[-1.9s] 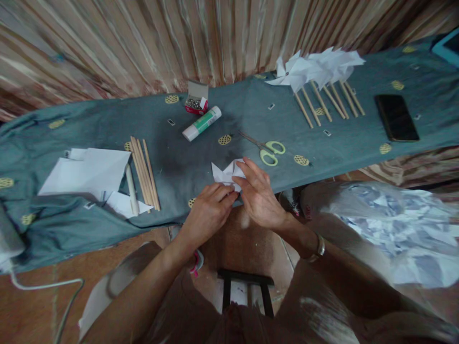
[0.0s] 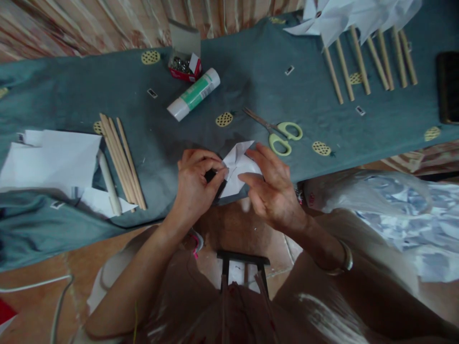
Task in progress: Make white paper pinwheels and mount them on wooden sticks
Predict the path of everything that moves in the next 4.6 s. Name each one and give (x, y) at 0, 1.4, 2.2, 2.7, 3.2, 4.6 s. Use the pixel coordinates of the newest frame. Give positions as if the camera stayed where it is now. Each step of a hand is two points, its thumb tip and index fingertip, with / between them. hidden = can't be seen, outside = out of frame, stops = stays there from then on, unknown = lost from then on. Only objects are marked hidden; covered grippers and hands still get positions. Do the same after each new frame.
right hand: (254, 184)/(239, 183) (255, 180)/(237, 173) (243, 166)/(244, 145) (241, 169)/(242, 145) (239, 165)/(248, 143) (237, 165)/(243, 143)

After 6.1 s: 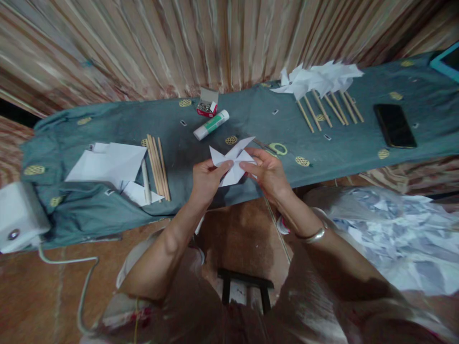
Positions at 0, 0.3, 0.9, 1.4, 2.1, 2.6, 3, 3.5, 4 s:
white paper pinwheel: (235, 161) (233, 160) (231, 156) (230, 155) (224, 153) (214, 149) (203, 144) stops
left hand: (235, 162)/(232, 164) (236, 161)/(231, 161) (234, 158)/(229, 159) (233, 155)/(229, 156) (227, 153)/(224, 154) (213, 149)/(212, 153) (205, 144)/(204, 150) (201, 142)/(201, 148) (202, 142)/(203, 147)
right hand: (238, 163)/(243, 152) (236, 166)/(241, 154) (240, 161)/(250, 146) (250, 155)/(252, 151) (257, 144)/(257, 140) (234, 123)/(228, 120) (204, 103)/(204, 108) stops

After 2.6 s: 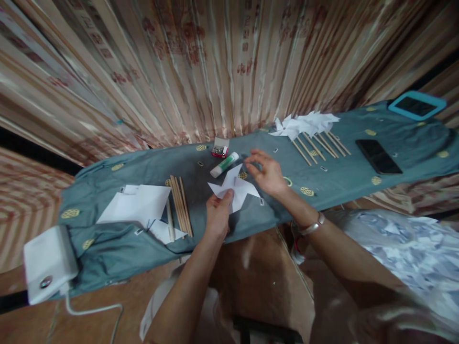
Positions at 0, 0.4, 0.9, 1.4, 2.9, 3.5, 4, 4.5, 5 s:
white paper pinwheel: (235, 188) (227, 185) (224, 183) (225, 183) (226, 184) (225, 183) (225, 182) (240, 187) (246, 187)
small metal thumbtack: hidden hidden hidden hidden hidden hidden (237, 151) (246, 167) (258, 186)
left hand: (236, 189)/(233, 191) (230, 186)/(226, 189) (227, 184)/(224, 187) (227, 184)/(225, 186) (228, 183)/(228, 186) (227, 183)/(227, 185) (227, 183)/(224, 182) (242, 187)/(238, 187) (249, 187)/(244, 187)
right hand: (247, 165)/(242, 162) (219, 147)/(218, 151) (220, 151)/(217, 152) (219, 149)/(217, 149) (218, 149)/(217, 147) unknown

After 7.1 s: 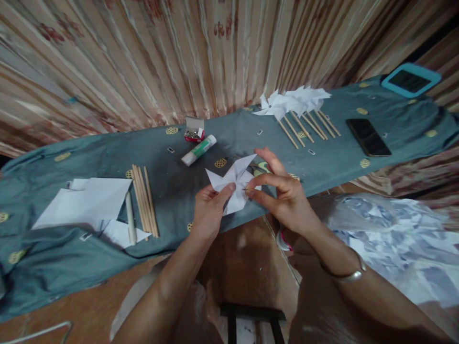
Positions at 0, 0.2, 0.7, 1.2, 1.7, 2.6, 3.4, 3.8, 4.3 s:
white paper pinwheel: (236, 183) (237, 184) (239, 186) (239, 187) (239, 187) (241, 188) (244, 191) stops
left hand: (241, 183)/(236, 184) (243, 185)/(237, 184) (243, 186)/(238, 185) (243, 186)/(239, 185) (244, 187)/(239, 185) (247, 191)/(240, 184) (248, 192)/(242, 190) stops

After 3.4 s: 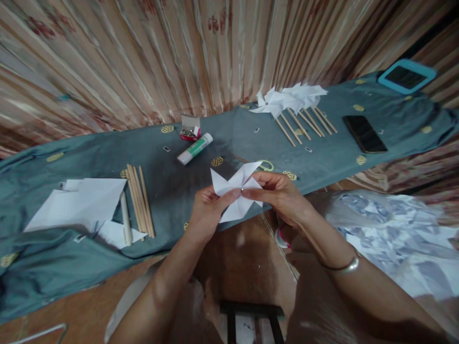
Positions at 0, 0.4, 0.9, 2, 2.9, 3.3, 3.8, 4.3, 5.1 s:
white paper pinwheel: (240, 189) (240, 191) (240, 190) (235, 186) (229, 183) (228, 182) (214, 178) (224, 180) (228, 185)
small metal thumbtack: (242, 190) hidden hidden (237, 187) (233, 183) (234, 185) (233, 188) (231, 191) (234, 184)
left hand: (244, 191)/(239, 189) (244, 191)/(238, 190) (242, 190)/(236, 190) (239, 187)/(234, 187) (234, 184)/(229, 184) (232, 184)/(228, 185) (217, 179)/(211, 178) (228, 181)/(223, 183) (232, 184)/(227, 185)
right hand: (241, 195)/(242, 188) (242, 194)/(244, 188) (241, 193)/(245, 188) (238, 186)/(246, 179) (235, 186)/(236, 186) (237, 185)/(238, 187) (244, 184)/(242, 188) (234, 193)/(233, 192) (235, 187)/(237, 189)

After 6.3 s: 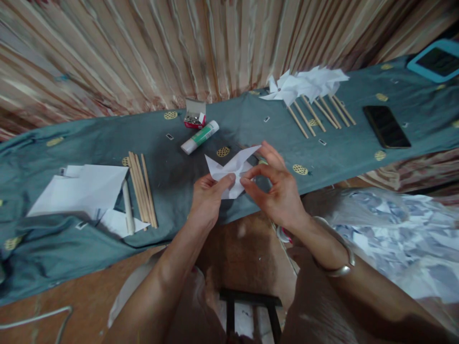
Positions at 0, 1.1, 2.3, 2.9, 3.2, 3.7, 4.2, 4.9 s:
white paper pinwheel: (235, 174) (234, 171) (236, 171) (237, 172) (237, 172) (237, 172) (242, 178) (243, 180)
left hand: (238, 175)/(235, 176) (239, 173)/(234, 173) (241, 173)/(236, 174) (241, 173)/(236, 173) (242, 173)/(237, 173) (240, 174)/(235, 177) (245, 180)/(240, 180) (244, 183)/(240, 182)
right hand: (243, 179)/(245, 181) (240, 180)/(242, 177) (243, 177)/(244, 180) (243, 177)/(245, 181) (243, 178)/(244, 181) (244, 175)/(255, 159) (239, 183)/(249, 161) (244, 181)/(248, 165)

